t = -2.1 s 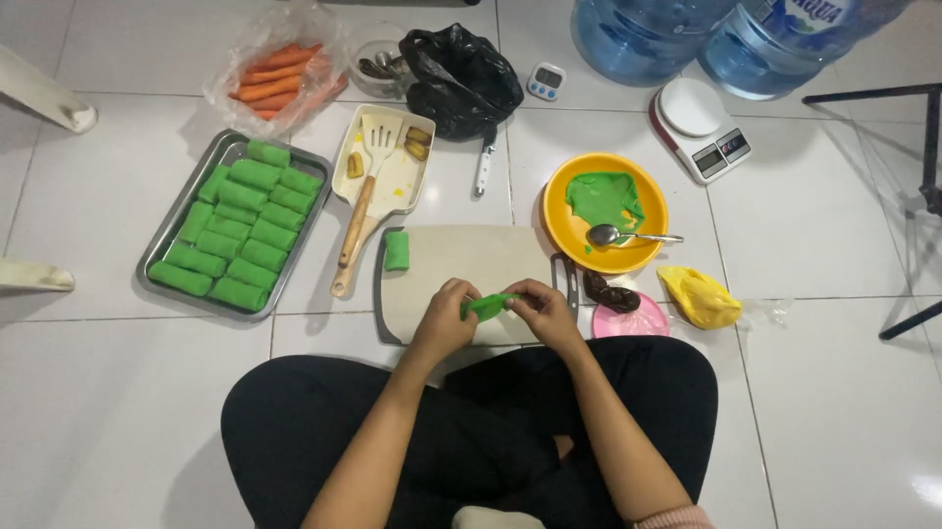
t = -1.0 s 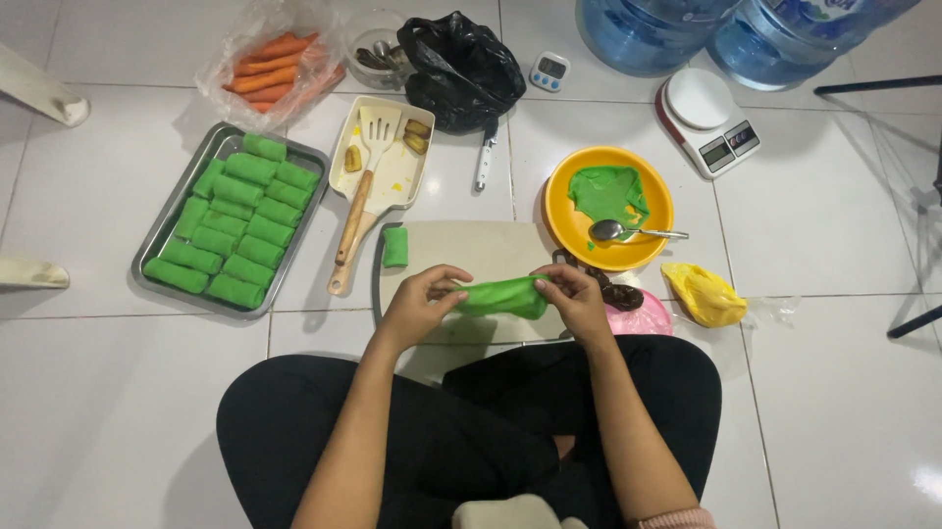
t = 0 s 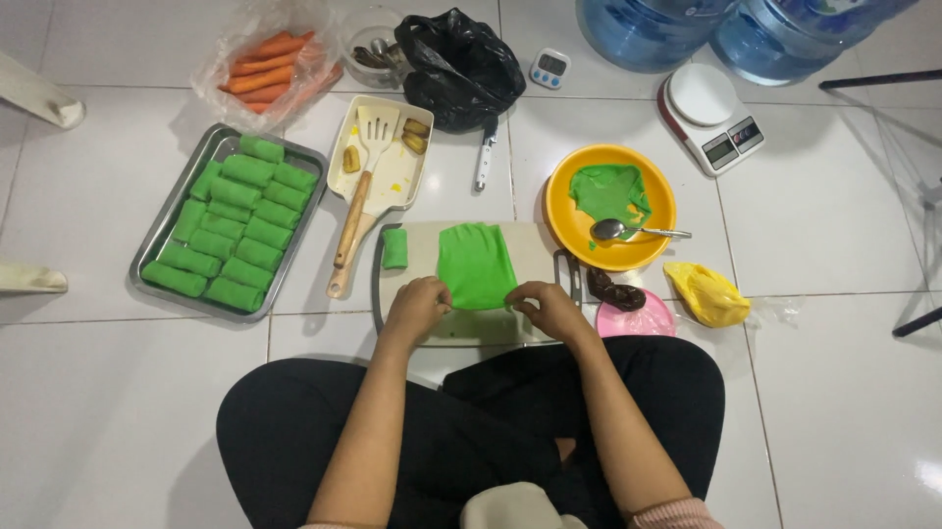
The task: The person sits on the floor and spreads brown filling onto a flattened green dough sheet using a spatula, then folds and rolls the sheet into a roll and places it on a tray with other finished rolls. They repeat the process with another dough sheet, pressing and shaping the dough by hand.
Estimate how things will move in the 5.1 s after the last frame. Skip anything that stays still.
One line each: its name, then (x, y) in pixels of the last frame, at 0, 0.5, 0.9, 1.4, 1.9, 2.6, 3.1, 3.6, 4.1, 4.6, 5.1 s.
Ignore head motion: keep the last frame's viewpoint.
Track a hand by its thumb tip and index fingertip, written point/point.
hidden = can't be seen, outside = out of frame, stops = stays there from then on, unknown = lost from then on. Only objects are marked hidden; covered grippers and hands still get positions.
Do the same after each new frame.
flat green dough sheet: (477, 267) (474, 273) (474, 267) (473, 275) (475, 279) (484, 287) (480, 283) (481, 273) (482, 265) (480, 256) (482, 274)
left hand: (445, 310)/(445, 309) (445, 317)/(448, 319) (445, 306)/(446, 303) (445, 316)/(448, 308) (443, 270)/(438, 259) (447, 261)/(450, 247) (439, 265)/(440, 255) (452, 325)/(454, 311) (445, 309)/(451, 310) (448, 291)/(449, 286) (447, 322)/(451, 320)
right hand: (518, 310)/(508, 302) (512, 321)/(499, 315) (517, 310)/(505, 305) (508, 321)/(499, 314) (516, 254)/(521, 250) (511, 259)/(513, 252) (529, 269)/(526, 260) (523, 334)/(519, 319) (526, 307)/(522, 305) (525, 291)/(528, 283) (524, 328)/(517, 322)

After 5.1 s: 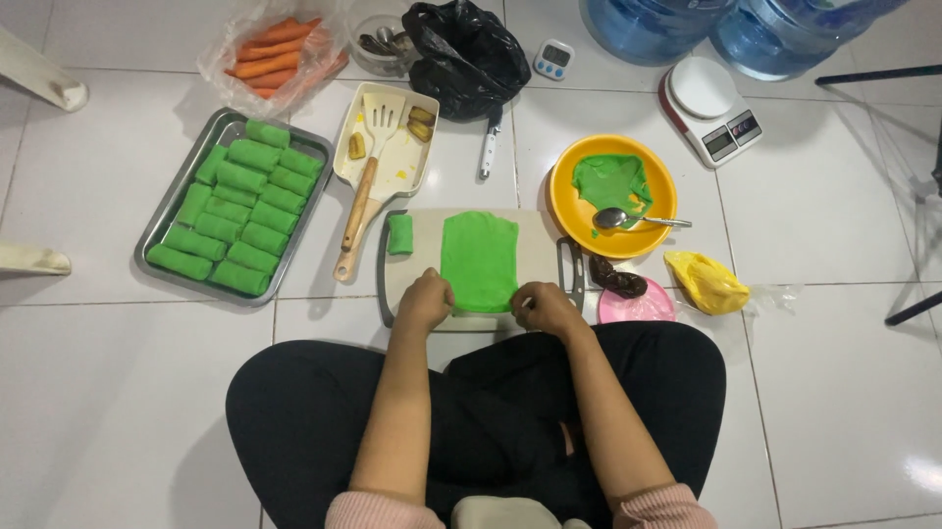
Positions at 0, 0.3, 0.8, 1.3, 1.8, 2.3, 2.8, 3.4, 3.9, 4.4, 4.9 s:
slotted spatula with wooden handle: (369, 168) (369, 168) (369, 168) (369, 168) (369, 168) (369, 168) (369, 168) (396, 184) (415, 186) (416, 185) (398, 189)
cream rectangular frying pan: (384, 150) (384, 150) (384, 150) (384, 150) (384, 150) (368, 154) (359, 151) (368, 151) stops
fried banana piece: (419, 131) (419, 131) (419, 131) (419, 131) (419, 131) (419, 131) (419, 131) (419, 131) (393, 131) (350, 137) (325, 143)
left hand: (444, 309)/(448, 308) (453, 312)/(445, 307) (457, 315)/(450, 309) (496, 295)/(489, 282) (432, 281)/(423, 269) (353, 249)/(338, 243) (371, 236)/(357, 230) (359, 242)/(352, 242) (369, 255)/(365, 252) stops
right hand: (521, 315)/(514, 310) (516, 310)/(509, 305) (495, 316)/(488, 308) (513, 291)/(513, 282) (553, 256)/(566, 241) (484, 287)/(477, 274) (405, 250)/(407, 209) (402, 213)/(399, 207) (410, 237)/(395, 226) (409, 225)/(399, 213) (411, 206)/(401, 201)

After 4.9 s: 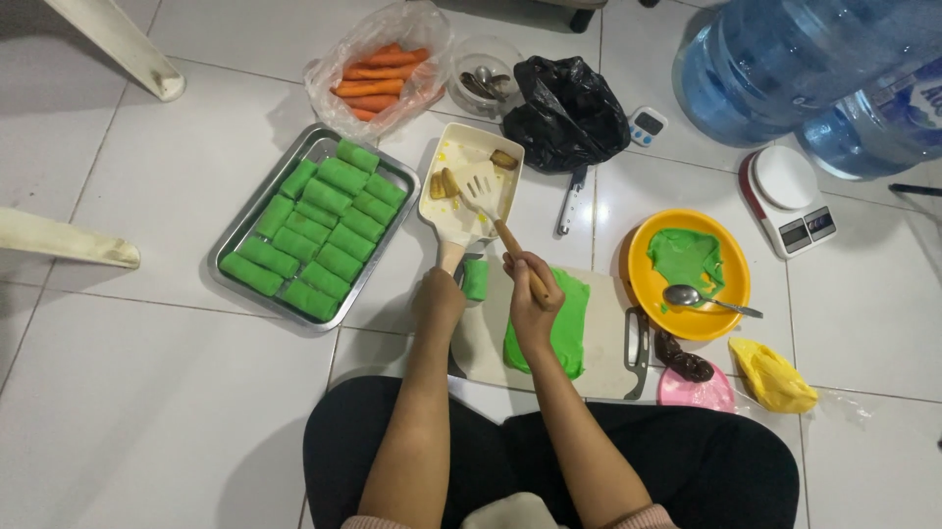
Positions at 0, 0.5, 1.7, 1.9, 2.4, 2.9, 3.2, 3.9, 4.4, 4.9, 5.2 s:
slotted spatula with wooden handle: (505, 235) (485, 243) (497, 238) (510, 226) (491, 227) (493, 220) (497, 221) (585, 271) (653, 338) stops
fried banana piece: (449, 182) hidden (451, 178) (454, 172) (447, 166) (449, 156) (450, 154) (504, 201) (548, 330) (556, 343) (556, 348)
left hand: (449, 290)/(440, 284) (448, 290)/(441, 284) (451, 290)/(442, 284) (456, 295)/(442, 285) (451, 282)/(443, 282) (450, 285)/(443, 284) (450, 288)/(443, 283) (478, 281)/(472, 265) (502, 333)/(493, 322) stops
right hand: (524, 258)/(514, 251) (494, 289)/(485, 283) (496, 285)/(489, 276) (513, 266)/(508, 254) (506, 243)/(500, 237) (505, 235)/(501, 228) (516, 241)/(514, 235) (633, 303)/(629, 292) (716, 348)/(701, 336) (716, 362)/(700, 346) (719, 373)/(702, 352)

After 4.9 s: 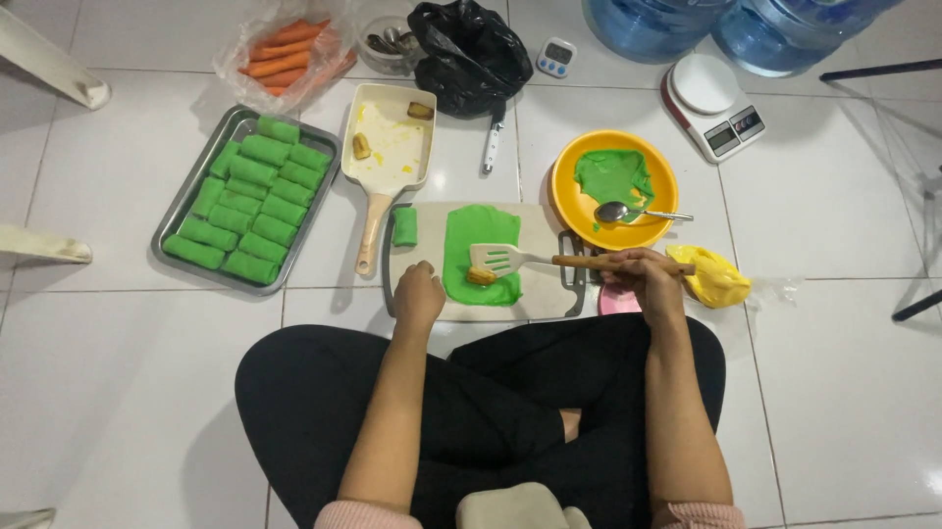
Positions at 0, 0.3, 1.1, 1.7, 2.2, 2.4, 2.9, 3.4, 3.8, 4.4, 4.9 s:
slotted spatula with wooden handle: (577, 262) (575, 258) (567, 258) (565, 263) (561, 268) (561, 267) (507, 211) (405, 175) (377, 173) stops
right hand: (630, 267)/(617, 256) (628, 274)/(614, 258) (616, 277)/(604, 261) (622, 284)/(606, 267) (615, 289)/(601, 277) (617, 289)/(603, 276) (561, 236)/(551, 224) (400, 199)/(410, 181) (403, 244)/(404, 201) (602, 284)/(624, 279) (612, 275)/(615, 276)

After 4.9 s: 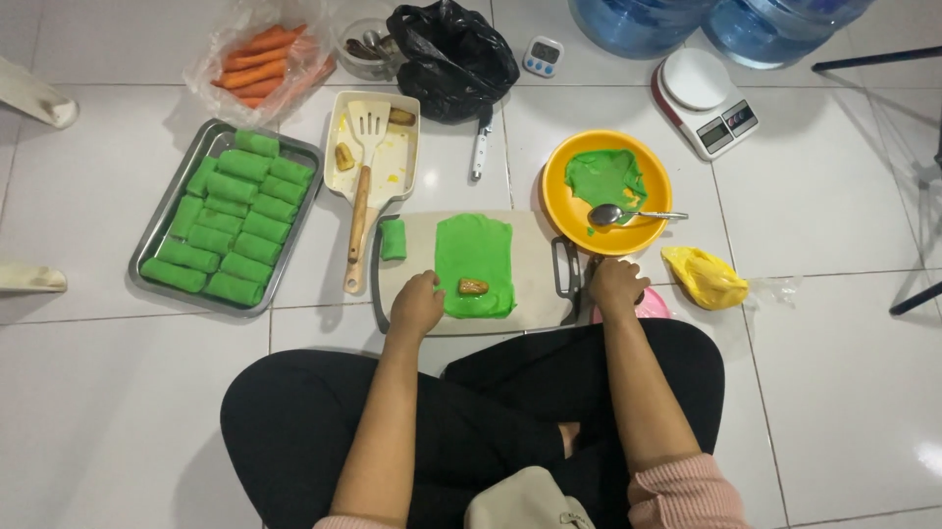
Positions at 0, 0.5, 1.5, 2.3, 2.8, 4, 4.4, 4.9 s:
piping bag of chocolate filling: (612, 282) (545, 287) (498, 307) (474, 296) (461, 297) (462, 299) (467, 299) (479, 300)
right hand: (607, 273)/(609, 273) (539, 277)/(550, 252) (499, 297)/(508, 309) (477, 298)/(489, 303) (467, 298)/(477, 304) (470, 299)/(485, 306) (477, 297)/(491, 306) (486, 296)/(500, 307)

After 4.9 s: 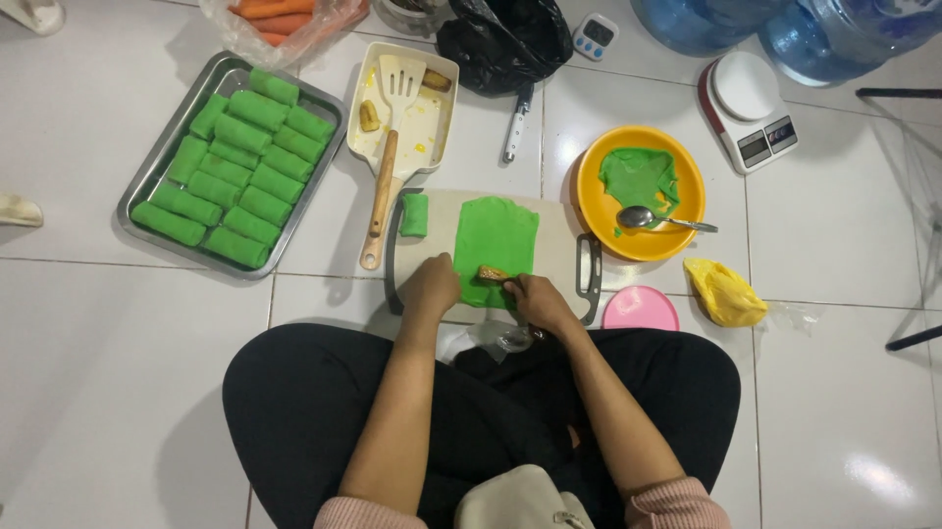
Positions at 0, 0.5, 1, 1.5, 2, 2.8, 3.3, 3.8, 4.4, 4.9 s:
piping bag of chocolate filling: (524, 303) (528, 304) (531, 304) (523, 303) (533, 307) (522, 303) (536, 304) (538, 304) (538, 303) (548, 305)
right hand: (505, 287)/(516, 298) (510, 288)/(519, 298) (517, 282)/(523, 293) (493, 273)/(503, 286) (500, 274)/(510, 287) (485, 272)/(498, 284) (504, 275)/(514, 286) (510, 278)/(520, 288) (511, 279)/(522, 287) (511, 277)/(532, 288)

